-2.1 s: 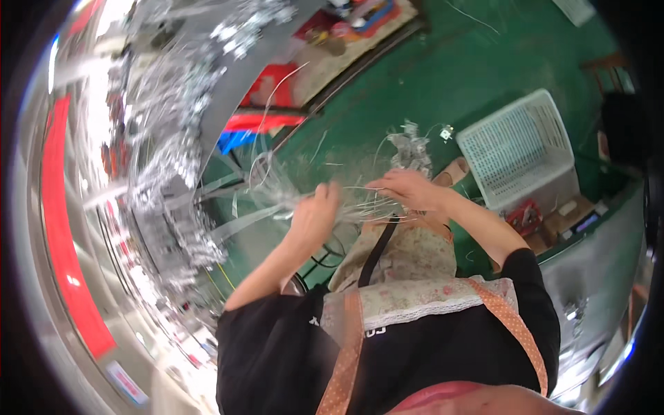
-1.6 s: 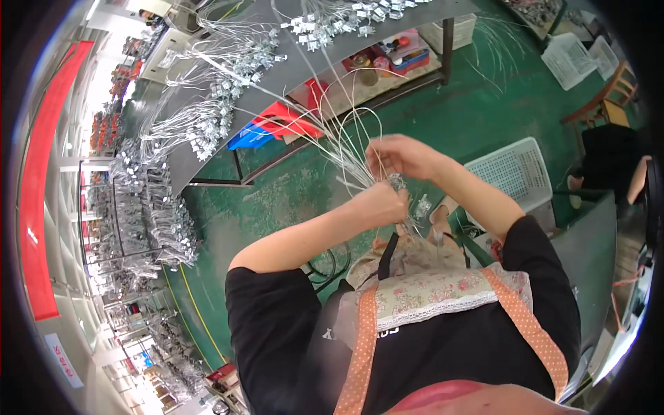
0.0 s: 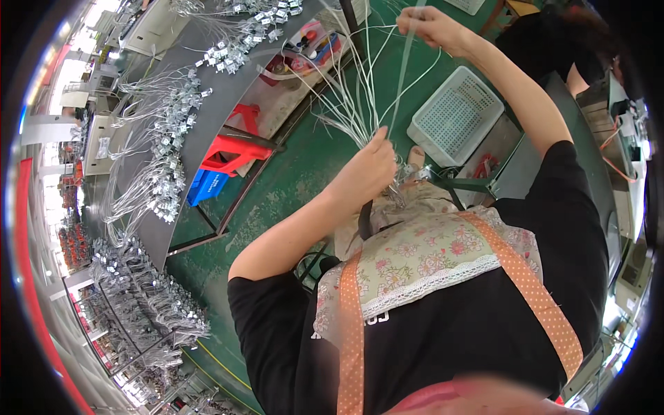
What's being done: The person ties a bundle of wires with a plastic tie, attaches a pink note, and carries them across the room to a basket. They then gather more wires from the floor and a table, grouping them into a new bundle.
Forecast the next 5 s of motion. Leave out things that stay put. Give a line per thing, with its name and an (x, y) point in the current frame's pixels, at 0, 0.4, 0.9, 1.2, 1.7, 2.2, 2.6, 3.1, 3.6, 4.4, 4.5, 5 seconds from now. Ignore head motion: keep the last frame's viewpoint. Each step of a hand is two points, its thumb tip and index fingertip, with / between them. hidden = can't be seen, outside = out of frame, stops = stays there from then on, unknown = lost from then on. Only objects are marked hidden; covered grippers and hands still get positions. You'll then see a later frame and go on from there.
bundle of wires with metal connectors: (371, 150) (353, 142) (378, 162) (388, 159) (362, 117) (304, 94) (305, 110) (349, 131) (365, 174) (384, 156) (360, 146) (355, 181)
left hand: (379, 168)/(378, 167) (359, 154)/(359, 146) (380, 193)/(378, 175) (404, 183)/(397, 177) (378, 123)/(369, 116) (305, 83)/(313, 78) (316, 103)/(322, 116) (352, 135)/(350, 143) (377, 181)/(371, 185) (395, 135)/(393, 134) (364, 114)/(366, 117) (361, 139)/(363, 138)
right hand: (397, 31)/(406, 41) (450, 41)/(439, 43) (440, 54)/(445, 60) (455, 85)/(463, 99) outside outside outside (330, 118)/(337, 121) (307, 43)/(303, 45) (374, 76)/(384, 78) (327, 77)/(337, 84) (300, 125)/(319, 129)

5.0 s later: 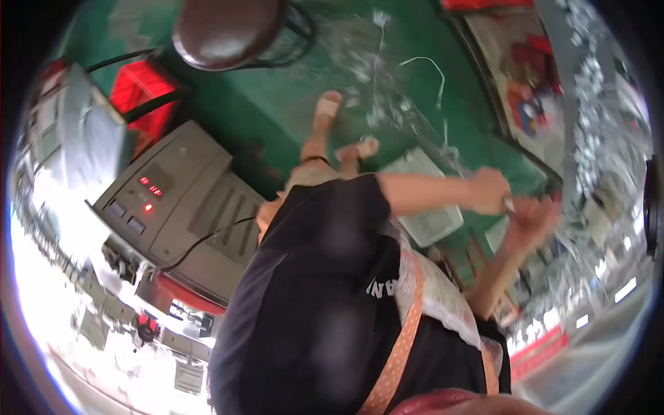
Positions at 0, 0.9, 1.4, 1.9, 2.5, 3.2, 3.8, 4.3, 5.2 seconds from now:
bundle of wires with metal connectors: (467, 174) (523, 197) (479, 190) (437, 175) (439, 189) (405, 225) (385, 232) (399, 237) (466, 307)
single loose wire: (436, 67) (436, 67) (436, 67) (436, 67) (436, 67) (299, 113) (261, 131) hidden hidden
left hand: (511, 218)/(507, 214) (531, 209)/(515, 199) (490, 199)/(487, 199) (447, 187)/(446, 179) (453, 212)/(446, 199) (333, 133)/(327, 126) (280, 115)/(291, 118) (308, 159)/(319, 179) (453, 306)/(451, 295)
right hand: (564, 205)/(550, 215) (606, 270)/(601, 267) (598, 349)/(588, 339) (530, 239)/(541, 205) (481, 244)/(495, 231) (441, 229)/(430, 237) (431, 260)/(419, 269) (449, 263)/(437, 266) (496, 325)/(501, 310)

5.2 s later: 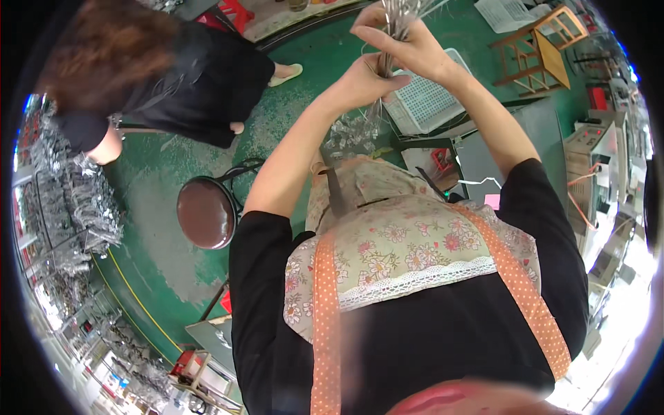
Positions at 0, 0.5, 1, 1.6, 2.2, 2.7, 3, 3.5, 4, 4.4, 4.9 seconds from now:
bundle of wires with metal connectors: (384, 73) (381, 82) (343, 79) (314, 68) (360, 84) (356, 110) (358, 119) (345, 96) (362, 119) (338, 118) (360, 76)
left hand: (414, 84)/(397, 87) (399, 92)/(393, 82) (366, 92)/(365, 93) (363, 78)/(360, 84) (371, 82)/(364, 84) (367, 119)/(360, 114) (365, 130)/(359, 128) (357, 120)/(361, 113) (362, 102)/(368, 100) (367, 120)/(378, 117) (384, 88)/(369, 83)
right hand: (362, 35)/(359, 31) outside/(453, 20) (388, 39)/(387, 50) (300, 42)/(305, 19) (357, 6)/outside (414, 43)/(402, 39) (371, 67)/(363, 72) (359, 57)/(356, 60) (382, 70)/(393, 68) (418, 58)/(447, 59) (333, 80)/(399, 88)

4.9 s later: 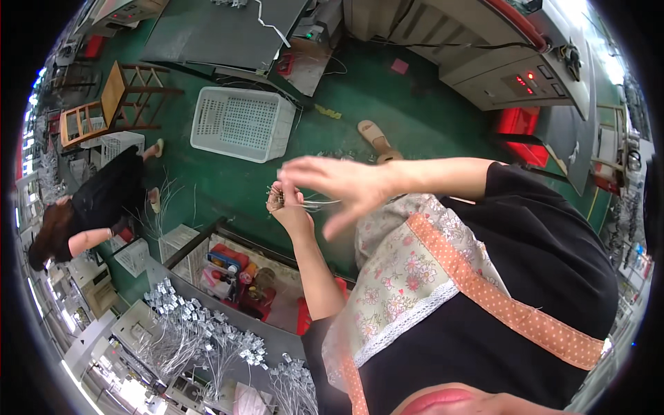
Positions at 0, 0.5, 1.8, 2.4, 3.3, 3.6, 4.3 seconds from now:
bundle of wires with metal connectors: (293, 201) hidden (272, 227) (267, 247) (256, 231) (264, 225) (281, 224)
left hand: (284, 174)/(291, 189) (317, 166)/(304, 154) (212, 237)/(238, 235) (197, 275)/(215, 261) (223, 224)/(240, 207) (225, 226)/(246, 217) (247, 221)/(258, 198)
right hand: (323, 230)/(280, 176) (290, 192)/(273, 187) (287, 206)/(291, 201) (283, 215)/(278, 216) (260, 228)/(259, 221) (270, 208)/(256, 201) (261, 211)/(265, 213)

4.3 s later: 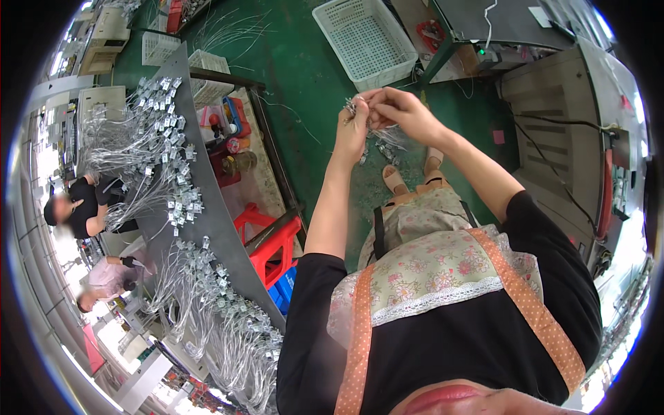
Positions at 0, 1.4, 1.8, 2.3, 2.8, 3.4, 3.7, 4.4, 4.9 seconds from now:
bundle of wires with metal connectors: (379, 130) (348, 127) (378, 96) (349, 123) (279, 171) (307, 226) (297, 216) (337, 129) (377, 90)
single loose wire: (288, 109) (288, 109) (288, 109) (288, 109) (288, 109) (278, 104) (271, 112) (307, 97) hidden
left hand: (359, 97)/(380, 94) (324, 78)/(330, 108) (370, 77)/(345, 60) (374, 107)/(374, 116) (316, 157)/(322, 159) (271, 252)/(288, 244) (268, 219)/(283, 215) (345, 114)/(351, 116) (393, 114)/(395, 122)
right hand: (380, 104)/(378, 109) (361, 143)/(357, 116) (366, 89)/(376, 106) (327, 59)/(334, 70) (192, 135)/(214, 148) (291, 117)/(297, 106) (291, 127)/(295, 131) (351, 119)/(350, 118) (397, 80)/(383, 81)

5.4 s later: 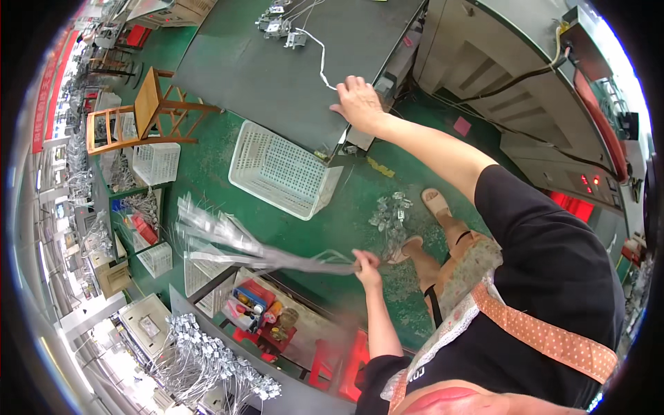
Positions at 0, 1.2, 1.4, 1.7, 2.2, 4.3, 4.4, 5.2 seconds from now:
bundle of wires with metal connectors: (348, 269) (395, 300) (302, 323) (245, 318) (391, 256) (414, 274) (415, 275) (407, 276)
white plastic tie: (323, 58) (418, 352) (317, 410) outside (342, 293) (378, 279) (379, 278) (385, 280)
left hand: (352, 248)/(373, 257) (391, 307)/(401, 289) (300, 329)/(300, 324) (254, 321)/(266, 323) (396, 260)/(388, 252) (402, 262)/(413, 266) (403, 263)/(413, 268) (396, 273)/(394, 272)
right hand: (333, 100)/(335, 86) (461, 277)/(451, 273) (372, 349)/(361, 348) (316, 384)/(313, 383) (356, 289)/(365, 287) (403, 271)/(406, 270) (404, 271)/(407, 270) (404, 269)/(398, 268)

